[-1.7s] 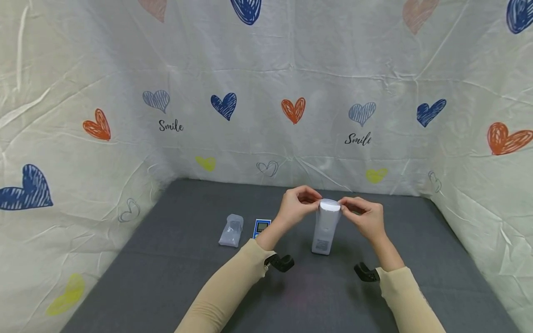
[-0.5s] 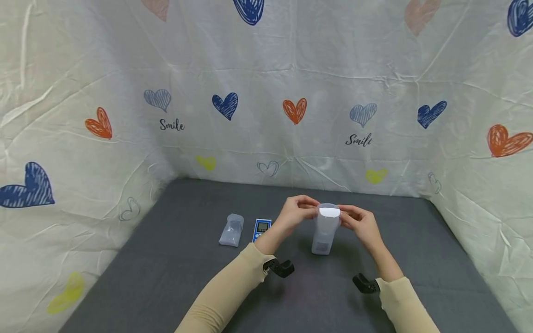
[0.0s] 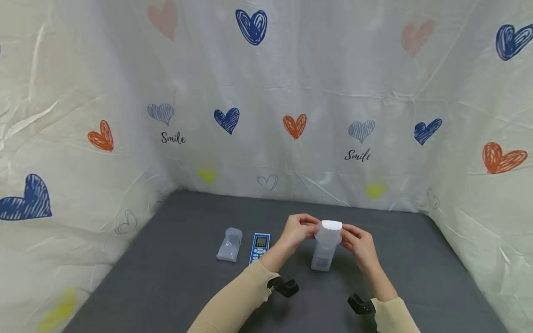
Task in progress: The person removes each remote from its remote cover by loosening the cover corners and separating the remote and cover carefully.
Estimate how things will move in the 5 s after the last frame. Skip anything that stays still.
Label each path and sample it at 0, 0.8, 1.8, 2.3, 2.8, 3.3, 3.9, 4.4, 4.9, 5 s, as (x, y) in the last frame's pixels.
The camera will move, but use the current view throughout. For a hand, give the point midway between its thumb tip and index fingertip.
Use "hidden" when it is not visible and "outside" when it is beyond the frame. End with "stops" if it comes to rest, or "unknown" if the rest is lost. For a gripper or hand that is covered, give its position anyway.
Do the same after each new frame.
left hand: (302, 221) (301, 229) (299, 238) (299, 239) (298, 242) (298, 245) stops
right hand: (320, 223) (320, 232) (317, 242) (317, 244) (316, 247) (315, 249) (314, 253) stops

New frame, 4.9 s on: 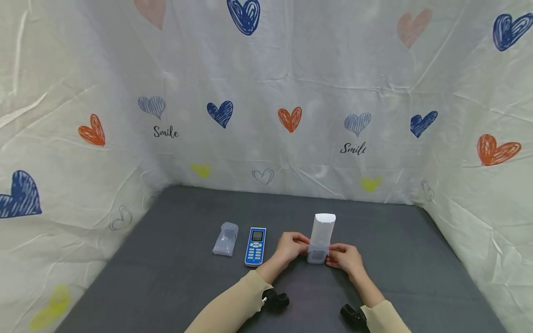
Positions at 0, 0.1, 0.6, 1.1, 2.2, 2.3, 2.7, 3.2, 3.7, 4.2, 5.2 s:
right hand: (310, 247) (310, 247) (314, 228) (312, 218) (312, 216) (312, 215) (314, 213) (313, 211) (312, 209) (313, 208) (316, 210)

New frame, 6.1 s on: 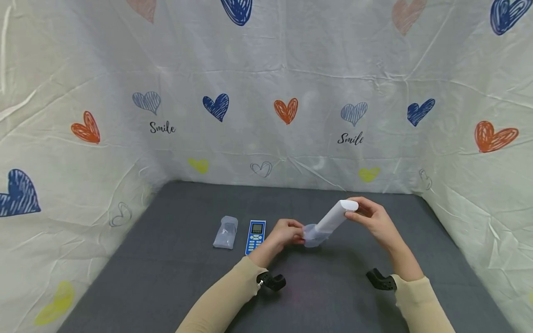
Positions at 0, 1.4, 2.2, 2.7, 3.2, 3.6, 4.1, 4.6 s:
white remote control: (331, 222) (336, 230) (334, 232) (331, 235) (330, 236) (329, 237) (330, 238) (332, 241)
translucent remote cover: (314, 236) (310, 218) (311, 211) (309, 211) (308, 210) (307, 210) stops
left hand: (289, 230) (283, 216) (286, 204) (284, 202) (283, 200) (281, 199) stops
right hand: (327, 208) (337, 225) (334, 237) (330, 243) (329, 244) (329, 245) (330, 246) (332, 249)

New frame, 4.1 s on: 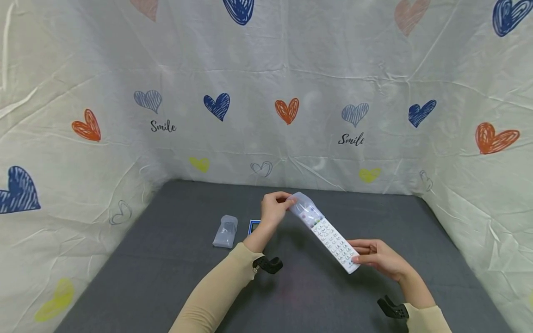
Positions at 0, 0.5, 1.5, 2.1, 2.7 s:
white remote control: (330, 239) (332, 241) (336, 244) (341, 247) (355, 237)
translucent remote cover: (306, 209) (304, 209) (300, 206) (300, 206) (301, 220)
right hand: (330, 247) (332, 249) (334, 251) (341, 253) (351, 245)

